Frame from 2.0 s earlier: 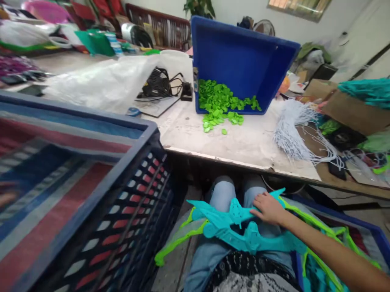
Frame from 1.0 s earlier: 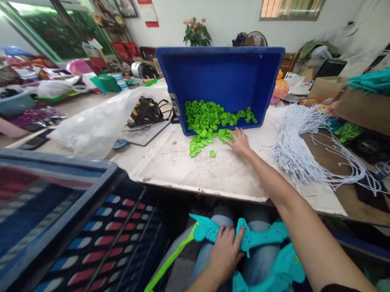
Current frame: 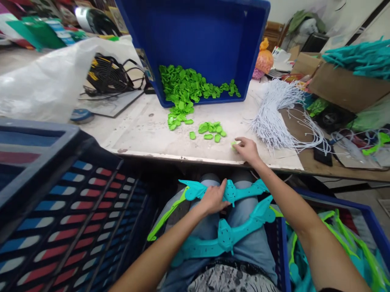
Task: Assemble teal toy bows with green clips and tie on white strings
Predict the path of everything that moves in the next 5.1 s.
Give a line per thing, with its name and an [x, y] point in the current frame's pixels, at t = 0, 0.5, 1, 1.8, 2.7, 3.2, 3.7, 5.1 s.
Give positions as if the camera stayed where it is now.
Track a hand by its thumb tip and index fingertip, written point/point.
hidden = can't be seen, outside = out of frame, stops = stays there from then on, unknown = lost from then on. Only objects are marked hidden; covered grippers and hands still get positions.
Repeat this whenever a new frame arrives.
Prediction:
teal toy bow with green limbs: [225, 236] [225, 236] [225, 236] [225, 236] [225, 236] [232, 246] [237, 249] [237, 249]
green plastic clip: [235, 145] [243, 154] [246, 147] [238, 192] [236, 191] [233, 185] hidden hidden
left hand: [228, 202]/[225, 179] [231, 193]/[229, 178] [233, 187]/[234, 181] [238, 186]/[237, 186] [238, 186]/[236, 183] [231, 199]/[238, 188] [238, 198]/[235, 193] [235, 193]/[230, 195]
right hand: [233, 144]/[231, 140] [250, 155]/[242, 153] [247, 146]/[246, 146] [238, 197]/[234, 192] [234, 192]/[235, 176] [248, 242]/[253, 243] [215, 141]/[213, 137] [240, 159]/[239, 156]

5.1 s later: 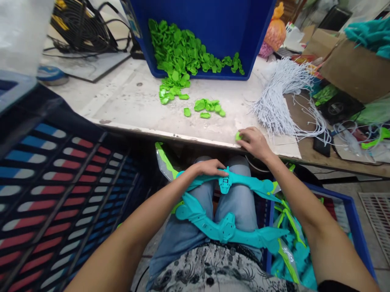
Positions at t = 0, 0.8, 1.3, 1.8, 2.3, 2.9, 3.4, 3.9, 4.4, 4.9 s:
teal toy bow with green limbs: [227, 228] [227, 228] [227, 228] [225, 226] [223, 225] [222, 225] [222, 222] [222, 226] [220, 221] [221, 220]
green plastic clip: [238, 137] [223, 180] [219, 183] [221, 180] stops
green plastic clip: hidden hidden [222, 113] [222, 111] [246, 138] [222, 227] [221, 228] [223, 227] hidden hidden
green plastic clip: hidden hidden hidden hidden hidden hidden hidden [218, 111] [224, 127] [252, 153]
left hand: [229, 176]/[224, 178] [225, 180]/[223, 178] [223, 180]/[216, 177] [225, 226]/[223, 208] [219, 234]/[221, 205] [223, 214]/[223, 214] [225, 222]/[224, 212] [217, 244]/[225, 212] [220, 216]/[213, 219] [224, 211]/[217, 213]
right hand: [238, 143]/[237, 139] [224, 186]/[223, 181] [218, 185]/[222, 166] [222, 114]/[224, 108] [244, 140]/[243, 133] [222, 237]/[219, 230] [220, 228]/[222, 209] [225, 131]/[222, 124] [224, 129]/[220, 124] [247, 150]/[251, 149]

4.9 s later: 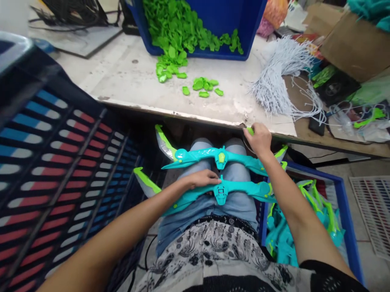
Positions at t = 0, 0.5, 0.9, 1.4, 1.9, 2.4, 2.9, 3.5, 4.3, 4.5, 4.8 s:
teal toy bow with green limbs: [222, 157] [222, 157] [222, 157] [222, 157] [222, 157] [222, 159] [215, 161] [216, 161] [216, 159] [213, 165] [208, 160]
green plastic clip: [250, 131] [251, 118] [222, 181] [220, 191] [219, 196] hidden hidden hidden hidden hidden hidden
left hand: [224, 183]/[217, 186] [223, 182]/[217, 186] [223, 182]/[218, 186] [222, 187]/[220, 188] [223, 192]/[219, 184] [217, 205]/[229, 196] [218, 206]/[224, 190] [172, 162]/[171, 161] [169, 163]/[167, 155] [170, 160]/[165, 158] [165, 149]/[158, 151]
right hand: [245, 128]/[249, 128] [249, 120]/[248, 115] [228, 182]/[222, 176] [223, 198]/[219, 195] [217, 198]/[220, 176] [227, 161]/[230, 155] [227, 167]/[218, 157] [239, 163]/[238, 153] [162, 155]/[172, 149] [200, 140]/[201, 134] [280, 126]/[278, 122]

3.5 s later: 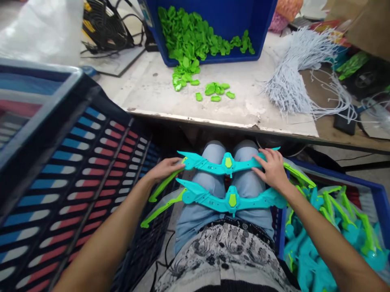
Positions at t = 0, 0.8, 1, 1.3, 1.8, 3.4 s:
teal toy bow with green limbs: [229, 164] [229, 161] [225, 167] [220, 163] [232, 166] [221, 161]
green plastic clip: [229, 162] [229, 162] [225, 162] [219, 162] [225, 163] [218, 160]
white string: hidden hidden hidden hidden [355, 126] [349, 147]
left hand: [187, 164]/[186, 163] [185, 165]/[183, 157] [185, 162]/[181, 160] [181, 152]/[175, 154] [251, 161]/[245, 163] [301, 190]/[301, 192]
right hand: [252, 166]/[251, 155] [178, 158]/[187, 152] [213, 144]/[213, 137] [297, 125]/[295, 121] [321, 151]/[322, 151] [304, 190]/[301, 189]

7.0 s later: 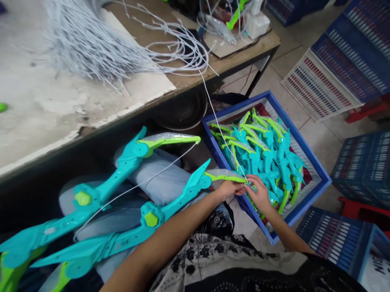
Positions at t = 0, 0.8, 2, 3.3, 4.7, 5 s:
teal toy bow with green limbs: [151, 219] [151, 219] [84, 278] hidden hidden hidden
white string: [217, 123] outside hidden hidden hidden hidden
left hand: [249, 185]/[245, 189] outside unknown
right hand: [246, 184]/[245, 182] [233, 169]/[230, 160] [103, 249]/[114, 225] outside unknown

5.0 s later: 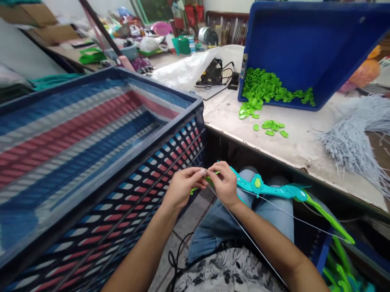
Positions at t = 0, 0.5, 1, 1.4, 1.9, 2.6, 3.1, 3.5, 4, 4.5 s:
teal toy bow with green limbs: [257, 184] [257, 184] [257, 184] [257, 184] [264, 188] [272, 189] [271, 190] [276, 194] [270, 194] [270, 195]
teal toy bow with green limbs: [235, 223] [217, 203] [203, 188] [255, 230] [267, 239] [266, 228] stops
green plastic clip: hidden hidden hidden hidden [267, 237] [266, 227] stops
white string: [292, 217] [292, 217] [292, 217] [292, 217] [292, 217] [301, 225] [290, 222] [290, 217] [256, 197] [256, 197]
white string: [250, 238] [236, 235] [221, 245] [220, 257] [254, 269] [259, 251] stops
left hand: [209, 171]/[207, 172] [206, 169]/[205, 172] [201, 185]/[200, 186] [186, 211]/[191, 207] [209, 200]/[207, 194] [232, 184]/[235, 182] [251, 167]/[253, 182] [245, 180]/[244, 181] [216, 154]/[216, 154] [214, 154]/[216, 154]
right hand: [209, 170]/[207, 175] [207, 170]/[201, 171] [201, 182]/[199, 187] [194, 201]/[195, 203] [249, 184]/[250, 177] [260, 180]/[262, 176] [252, 179]/[249, 172] [253, 183]/[246, 172] [254, 185]/[246, 177] [254, 185]/[247, 177]

